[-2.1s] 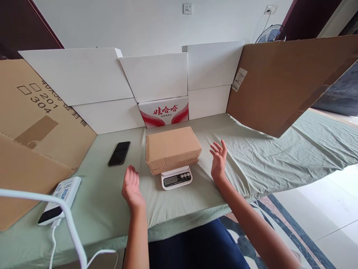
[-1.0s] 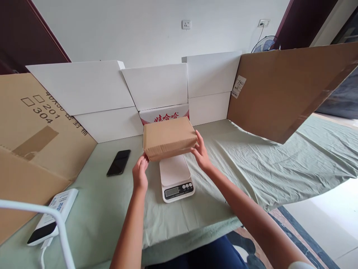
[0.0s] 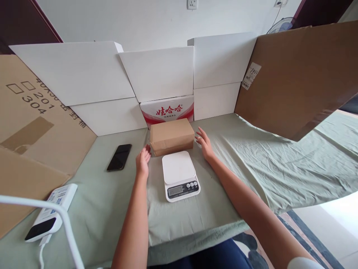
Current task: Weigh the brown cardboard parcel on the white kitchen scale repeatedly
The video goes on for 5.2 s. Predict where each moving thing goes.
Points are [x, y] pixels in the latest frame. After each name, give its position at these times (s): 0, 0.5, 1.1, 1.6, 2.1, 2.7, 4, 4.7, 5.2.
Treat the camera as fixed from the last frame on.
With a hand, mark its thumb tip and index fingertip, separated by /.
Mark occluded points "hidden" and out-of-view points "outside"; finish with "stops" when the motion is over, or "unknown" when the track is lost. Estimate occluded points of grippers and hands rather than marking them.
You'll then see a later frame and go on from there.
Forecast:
brown cardboard parcel: [172, 137] [171, 136] [178, 155] [178, 155] [178, 155] [172, 132] [172, 138] [174, 139] [178, 155]
left hand: [144, 148]/[147, 145] [145, 149]/[148, 145] [149, 185]/[149, 171] [133, 189]/[124, 172] [144, 184]/[147, 171] [148, 147]/[151, 143] [138, 148]/[145, 144] [148, 161]/[152, 153] [148, 187]/[153, 171]
right hand: [198, 137]/[198, 128] [195, 141]/[194, 128] [209, 165]/[207, 147] [229, 156]/[232, 139] [214, 160]/[208, 146] [197, 134]/[195, 122] [200, 136]/[198, 129] [198, 153]/[201, 134] [206, 173]/[209, 150]

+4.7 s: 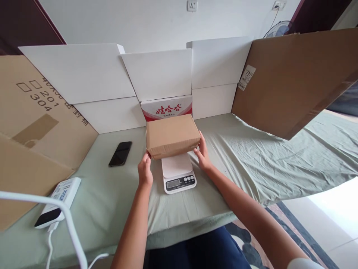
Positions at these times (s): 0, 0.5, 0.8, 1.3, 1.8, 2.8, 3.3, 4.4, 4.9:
brown cardboard parcel: [173, 136] [176, 151] [175, 152] [176, 152] [176, 152] [171, 133] [172, 135] [172, 133] [178, 150]
left hand: [148, 157]/[152, 149] [148, 179]/[153, 166] [147, 178]/[150, 166] [137, 179]/[135, 164] [134, 170]/[139, 157] [148, 144]/[155, 141] [142, 144]/[147, 138] [144, 145]/[151, 141] [142, 187]/[150, 173]
right hand: [194, 149]/[198, 132] [201, 167]/[205, 147] [201, 166]/[203, 147] [208, 162]/[212, 144] [208, 145]/[205, 135] [190, 135]/[192, 124] [196, 133]/[196, 126] [191, 140]/[192, 129] [203, 170]/[209, 148]

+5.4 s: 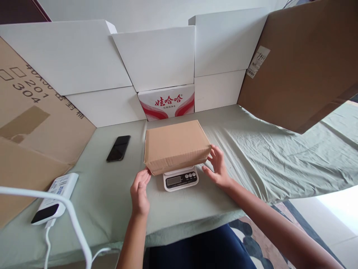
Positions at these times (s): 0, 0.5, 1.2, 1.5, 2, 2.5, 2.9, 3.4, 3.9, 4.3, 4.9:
brown cardboard parcel: [177, 146] [176, 146] [171, 123] [172, 128] [172, 128] [171, 123] [174, 144] [176, 146] [174, 147] [169, 121] [171, 128]
left hand: [140, 181]/[148, 169] [136, 180]/[144, 165] [147, 137]/[151, 137] [139, 139]/[146, 137] [123, 141]/[134, 136] [144, 140]/[149, 135] [141, 175]/[146, 159] [138, 179]/[143, 162] [140, 179]/[146, 164] [142, 140]/[146, 137] [116, 144]/[121, 137]
right hand: [203, 167]/[210, 146] [210, 162]/[217, 141] [191, 132]/[195, 118] [198, 129]/[202, 119] [204, 128]/[206, 118] [194, 136]/[196, 120] [204, 164]/[207, 142] [209, 164]/[212, 142] [207, 164]/[207, 144] [196, 133]/[197, 115] [215, 124]/[222, 115]

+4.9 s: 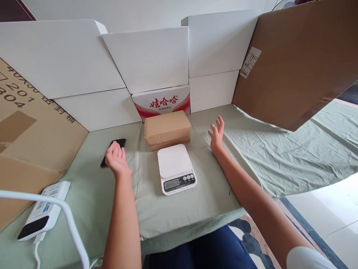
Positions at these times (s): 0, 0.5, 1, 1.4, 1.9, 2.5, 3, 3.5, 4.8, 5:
brown cardboard parcel: [167, 130] [167, 130] [165, 127] [171, 148] [172, 150] [172, 149] [171, 147] [167, 128] [168, 131] [168, 131]
left hand: [110, 149]/[116, 141] [134, 144]/[138, 140] [142, 148]/[142, 140] [144, 181]/[142, 167] [140, 182]/[138, 168] [142, 182]/[140, 167] [144, 177]/[143, 165] [149, 145]/[151, 142] [140, 142]/[146, 140] [139, 142]/[147, 140]
right hand: [211, 125]/[217, 116] [192, 136]/[192, 125] [191, 140]/[193, 124] [203, 166]/[205, 146] [208, 162]/[212, 142] [207, 163]/[209, 144] [205, 163]/[205, 143] [188, 136]/[189, 123] stops

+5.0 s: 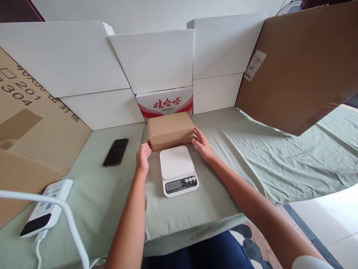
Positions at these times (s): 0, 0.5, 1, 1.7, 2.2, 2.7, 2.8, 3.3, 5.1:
brown cardboard parcel: [171, 132] [171, 135] [176, 150] [176, 150] [176, 150] [174, 126] [174, 122] [173, 130] [173, 125]
left hand: [141, 142]/[150, 140] [140, 165]/[146, 153] [141, 185]/[148, 169] [135, 186]/[142, 168] [139, 184]/[146, 168] [141, 152]/[147, 144] [145, 142]/[150, 138] [141, 142]/[145, 139] [147, 146]/[150, 139]
right hand: [192, 139]/[193, 126] [201, 153]/[203, 134] [207, 167]/[209, 148] [210, 166]/[214, 146] [207, 168]/[211, 147] [204, 145]/[207, 125] [200, 137]/[202, 120] [199, 134]/[203, 122] [196, 142]/[200, 124]

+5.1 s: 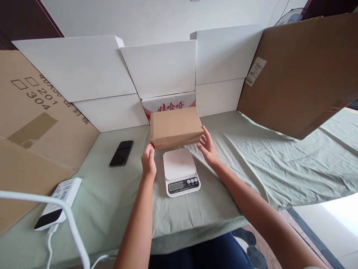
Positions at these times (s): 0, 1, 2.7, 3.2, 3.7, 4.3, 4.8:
brown cardboard parcel: [176, 128] [179, 153] [175, 133] [175, 133] [168, 134] [168, 127] [178, 149]
left hand: [152, 147]/[154, 142] [150, 187]/[150, 170] [155, 145]/[157, 142] [136, 146]/[140, 142] [146, 146]/[149, 143] [144, 147]/[146, 141] [147, 183]/[150, 171]
right hand: [198, 145]/[203, 127] [207, 172]/[212, 151] [193, 140]/[196, 127] [207, 137]/[211, 126] [189, 145]/[190, 130] [191, 143]/[194, 126] [207, 171]/[212, 151]

